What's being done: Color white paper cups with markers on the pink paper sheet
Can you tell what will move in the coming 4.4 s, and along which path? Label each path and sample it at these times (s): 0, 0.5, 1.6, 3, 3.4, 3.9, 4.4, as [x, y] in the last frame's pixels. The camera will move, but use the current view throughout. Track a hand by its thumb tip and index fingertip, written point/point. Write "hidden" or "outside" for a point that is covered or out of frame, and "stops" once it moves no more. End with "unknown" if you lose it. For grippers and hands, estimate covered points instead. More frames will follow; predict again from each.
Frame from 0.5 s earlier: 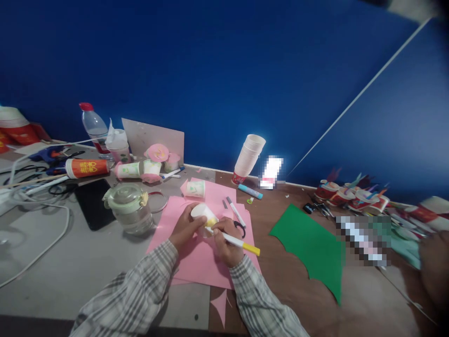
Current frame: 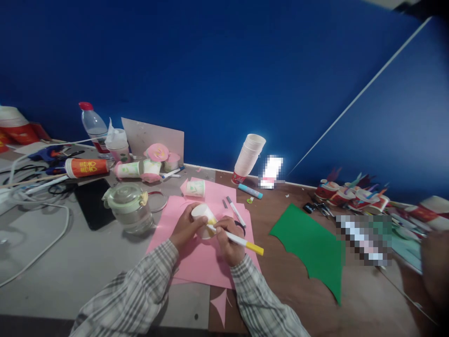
right hand: [220, 227]/[214, 230] [220, 228]/[214, 233] [222, 228]/[218, 234] [225, 226]/[222, 233] [225, 227]/[222, 234] [223, 227]/[221, 234] [220, 228]/[218, 235]

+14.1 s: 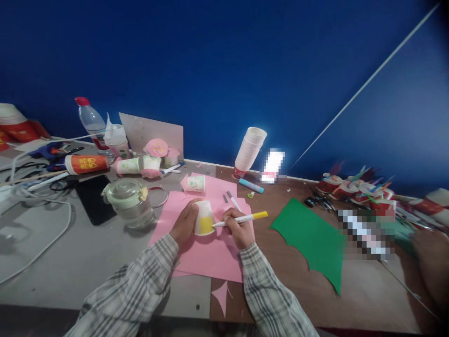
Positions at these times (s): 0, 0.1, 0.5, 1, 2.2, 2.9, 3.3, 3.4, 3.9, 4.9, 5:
white marker with yellow cap: [241, 219] [243, 217] [242, 218] [242, 218] [243, 219] [242, 218] [242, 219] [241, 219] [243, 219] [234, 228] [228, 234]
left hand: [198, 205]/[203, 201] [198, 205]/[203, 201] [198, 205]/[204, 202] [199, 205]/[205, 202] [199, 205]/[205, 202] [195, 204]/[201, 200] [195, 204]/[202, 200] [195, 204]/[202, 200] [197, 204]/[204, 201] [186, 197]/[198, 197] [184, 197]/[198, 198]
right hand: [227, 216]/[226, 223] [227, 216]/[226, 222] [227, 214]/[226, 221] [227, 215]/[226, 222] [228, 213]/[227, 219] [228, 215]/[227, 222] [227, 215]/[226, 222] [226, 217]/[226, 224] [228, 214]/[227, 221] [220, 219]/[221, 203] [215, 224]/[216, 205]

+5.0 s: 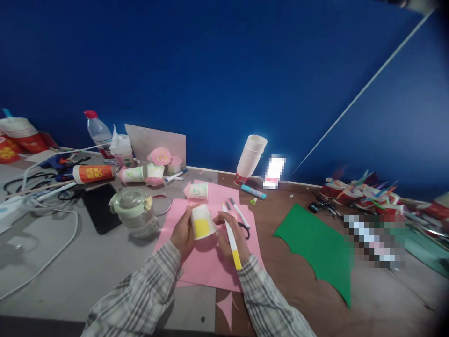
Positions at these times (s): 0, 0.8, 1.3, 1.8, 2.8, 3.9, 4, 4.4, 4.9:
white marker with yellow cap: [232, 242] [226, 240] [223, 243] [250, 229] [237, 225] [236, 226] [236, 226] [239, 227] [239, 231]
left hand: [188, 205]/[202, 206] [193, 208]/[210, 211] [197, 209]/[207, 213] [196, 210]/[202, 207] stops
right hand: [219, 232]/[219, 213] [219, 232]/[217, 217] [219, 235]/[213, 221] [239, 222]/[232, 213] [223, 225]/[218, 233] [220, 226]/[218, 234] [222, 225]/[219, 233] [224, 226]/[220, 231] [222, 229]/[217, 232]

